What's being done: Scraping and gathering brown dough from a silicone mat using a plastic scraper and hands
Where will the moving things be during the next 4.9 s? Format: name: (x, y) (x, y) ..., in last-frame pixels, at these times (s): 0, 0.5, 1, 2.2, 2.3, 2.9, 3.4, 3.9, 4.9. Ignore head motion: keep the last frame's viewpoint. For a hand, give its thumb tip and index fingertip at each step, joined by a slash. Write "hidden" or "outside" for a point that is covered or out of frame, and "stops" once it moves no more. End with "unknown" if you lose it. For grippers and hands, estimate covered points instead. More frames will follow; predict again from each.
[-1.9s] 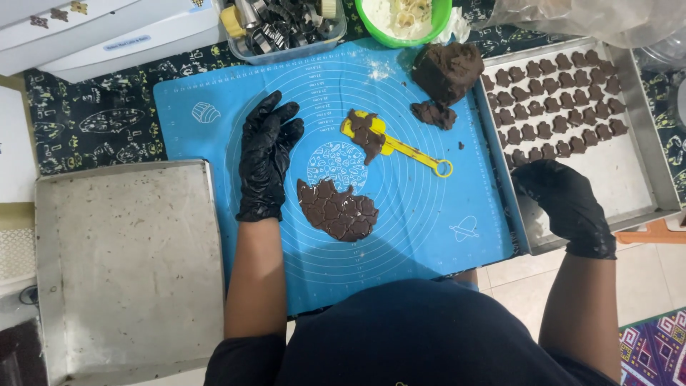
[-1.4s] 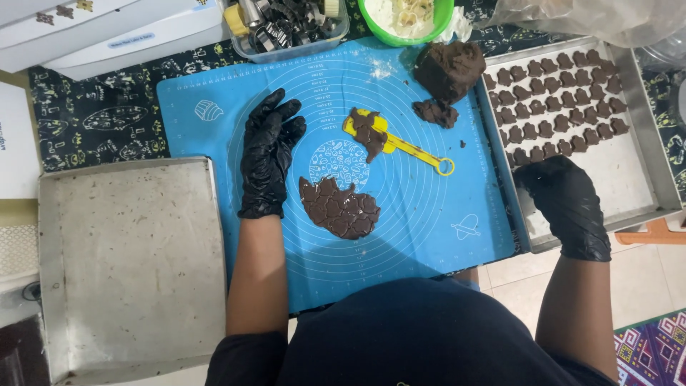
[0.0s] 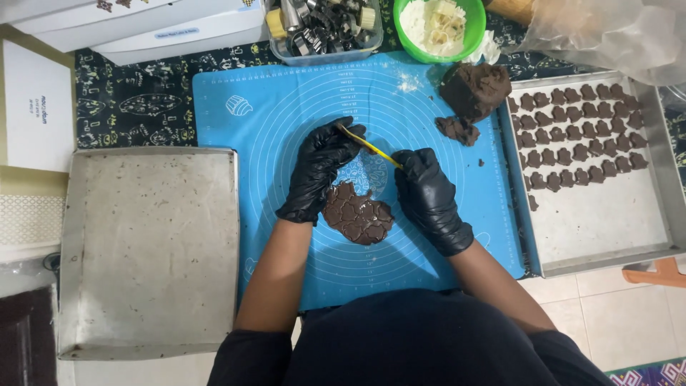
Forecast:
yellow plastic spatula: (377, 151) (398, 145) (396, 147) (396, 147) (396, 147) (396, 147) (402, 144) (477, 132) (502, 109)
brown dough cookie cutout: (370, 139) (355, 140) (376, 147) (546, 201) stops
ragged brown dough scrap: (347, 131) (373, 133) (377, 132) (377, 132) (377, 132) (377, 132) (376, 131) hidden hidden
left hand: (357, 148)/(353, 119) (348, 141)/(344, 117) (336, 137)/(356, 121) (285, 116)/(315, 103) (286, 116)/(315, 102) (277, 116)/(305, 96) (272, 111)/(303, 91) (273, 119)/(305, 92) (271, 118)/(303, 93)
right hand: (399, 173)/(396, 155) (409, 160)/(416, 134) (383, 152)/(389, 135) (555, 200)/(549, 192) (553, 201)/(548, 192) (575, 176)/(573, 178) (415, 169)/(422, 151) (497, 162)/(498, 153) (504, 145)/(511, 140)

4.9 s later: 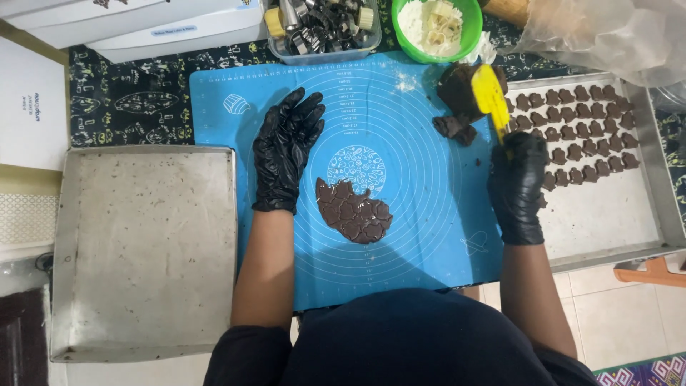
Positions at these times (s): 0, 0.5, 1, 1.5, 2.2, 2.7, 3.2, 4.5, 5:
yellow plastic spatula: (497, 109) (501, 122) (413, 168) (344, 157) (355, 170) (366, 181) (365, 174) (389, 152) (403, 157)
brown dough cookie cutout: hidden hidden hidden (325, 193) (325, 193) (325, 193) (325, 187) (343, 130) (460, 169)
brown dough cookie cutout: hidden hidden hidden (343, 190) (343, 190) (343, 190) (343, 184) (373, 140) (375, 140)
left hand: (267, 117)/(299, 93) (272, 112)/(302, 92) (284, 109)/(319, 96) (246, 110)/(288, 96) (254, 109)/(293, 99) (253, 109)/(293, 98) (256, 106)/(298, 95) (339, 132)/(331, 102) (337, 137)/(330, 102)
right hand: (499, 145)/(506, 141) (502, 158)/(511, 158) (431, 199)/(434, 170) (370, 166)/(363, 150) (381, 174)/(378, 163) (380, 185)/(377, 169) (377, 171)/(378, 161) (389, 154)/(389, 137) (456, 165)/(460, 141)

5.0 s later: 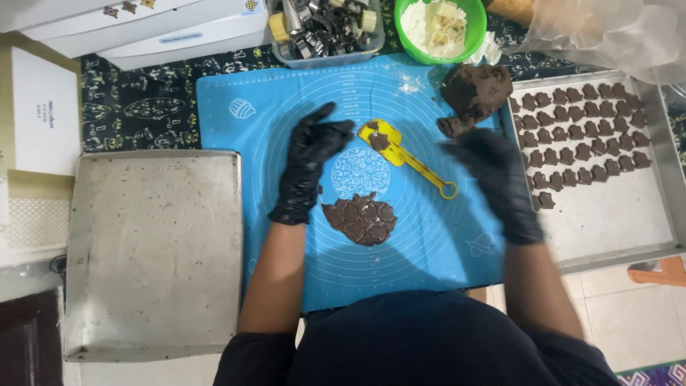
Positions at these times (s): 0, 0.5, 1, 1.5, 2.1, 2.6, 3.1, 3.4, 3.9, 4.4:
brown dough cookie cutout: (466, 169) (579, 205) (564, 202) stops
brown dough cookie cutout: (378, 140) (378, 140) (378, 140) (378, 140) (374, 144) (371, 150) (583, 174) (582, 209) (578, 203) (578, 199)
left hand: (342, 139)/(334, 104) (302, 120)/(306, 99) (301, 120)/(307, 102) (300, 118)/(307, 100) (307, 118)/(312, 98) (342, 148)/(337, 108) (314, 120)/(318, 102) stops
right hand: (461, 165)/(465, 141) (587, 209)/(584, 202) (572, 195)/(569, 204) (492, 132)/(490, 129) (374, 147)/(385, 135) (373, 153)/(378, 135) (584, 173)/(584, 167) (591, 205)/(593, 198) (584, 188)/(586, 202) (595, 194)/(589, 208)

